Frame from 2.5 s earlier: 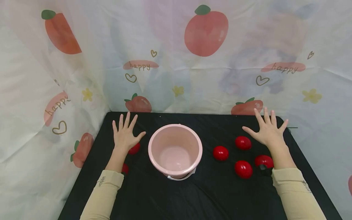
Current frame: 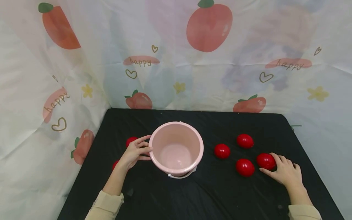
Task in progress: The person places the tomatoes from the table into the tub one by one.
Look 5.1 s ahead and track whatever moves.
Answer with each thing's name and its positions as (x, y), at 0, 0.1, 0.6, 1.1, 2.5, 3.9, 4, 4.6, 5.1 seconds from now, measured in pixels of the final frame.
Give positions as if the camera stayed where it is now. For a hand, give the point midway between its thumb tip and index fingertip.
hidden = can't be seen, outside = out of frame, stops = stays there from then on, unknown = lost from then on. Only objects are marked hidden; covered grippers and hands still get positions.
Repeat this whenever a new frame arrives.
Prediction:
red tomato: (266, 161) (266, 161) (262, 147) (233, 127) (166, 149) stops
right hand: (270, 161) (270, 161) (266, 147) (239, 128) (173, 148) (176, 149) (176, 149) (173, 149) (174, 146)

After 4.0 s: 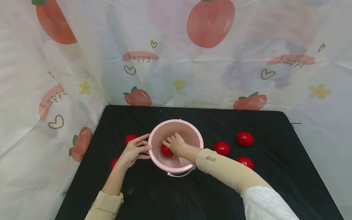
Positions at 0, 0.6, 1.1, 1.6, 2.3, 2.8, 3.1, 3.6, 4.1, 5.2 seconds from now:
red tomato: (245, 139) (245, 139) (245, 139) (245, 139) (245, 139) (245, 139) (244, 139) (244, 139) (239, 131) (185, 131)
right hand: (176, 147) (173, 147) (173, 144) (210, 113) (246, 129) (249, 139) (250, 140) (249, 140) (246, 132) (194, 131)

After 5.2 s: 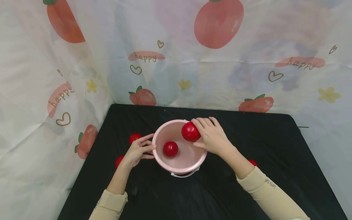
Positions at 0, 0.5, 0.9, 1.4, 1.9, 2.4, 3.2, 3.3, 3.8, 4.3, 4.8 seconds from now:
red tomato: (191, 131) (173, 146) (171, 153) (174, 159) stops
right hand: (199, 132) (181, 146) (179, 152) (182, 157) (182, 160) (180, 156) (216, 129) (224, 130) (248, 149) (254, 165) (255, 170)

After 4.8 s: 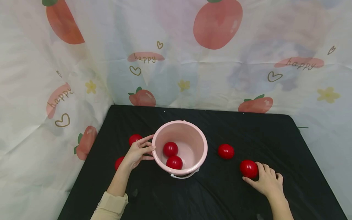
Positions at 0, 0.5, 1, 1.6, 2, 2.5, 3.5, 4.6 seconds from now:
red tomato: (249, 169) (248, 169) (245, 149) (218, 131) (195, 131) (180, 142) (182, 150) (188, 153)
right hand: (255, 171) (254, 169) (252, 151) (227, 133) (204, 133) (188, 143) (191, 149) (182, 143)

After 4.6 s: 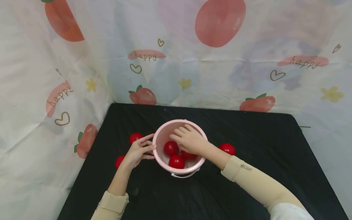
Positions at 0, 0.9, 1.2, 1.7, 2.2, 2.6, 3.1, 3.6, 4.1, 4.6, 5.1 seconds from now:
red tomato: (228, 150) (228, 150) (228, 150) (226, 151) (226, 151) (227, 146) (220, 126) (186, 131) (170, 145) (169, 153) (168, 154)
right hand: (182, 142) (228, 132) (232, 144) (232, 151) (233, 151) (234, 145) (225, 128) (194, 133) (178, 145) (176, 152) (175, 153)

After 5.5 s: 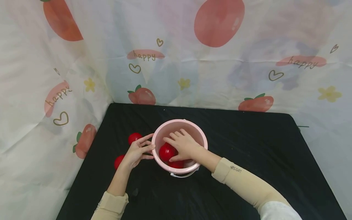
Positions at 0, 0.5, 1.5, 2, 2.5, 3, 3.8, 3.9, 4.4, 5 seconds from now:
red tomato: (118, 161) (118, 161) (118, 161) (118, 161) (118, 161) (118, 161) (122, 164) (122, 164) (124, 161) (137, 137)
right hand: (173, 150) (189, 128) (212, 138) (210, 141) stops

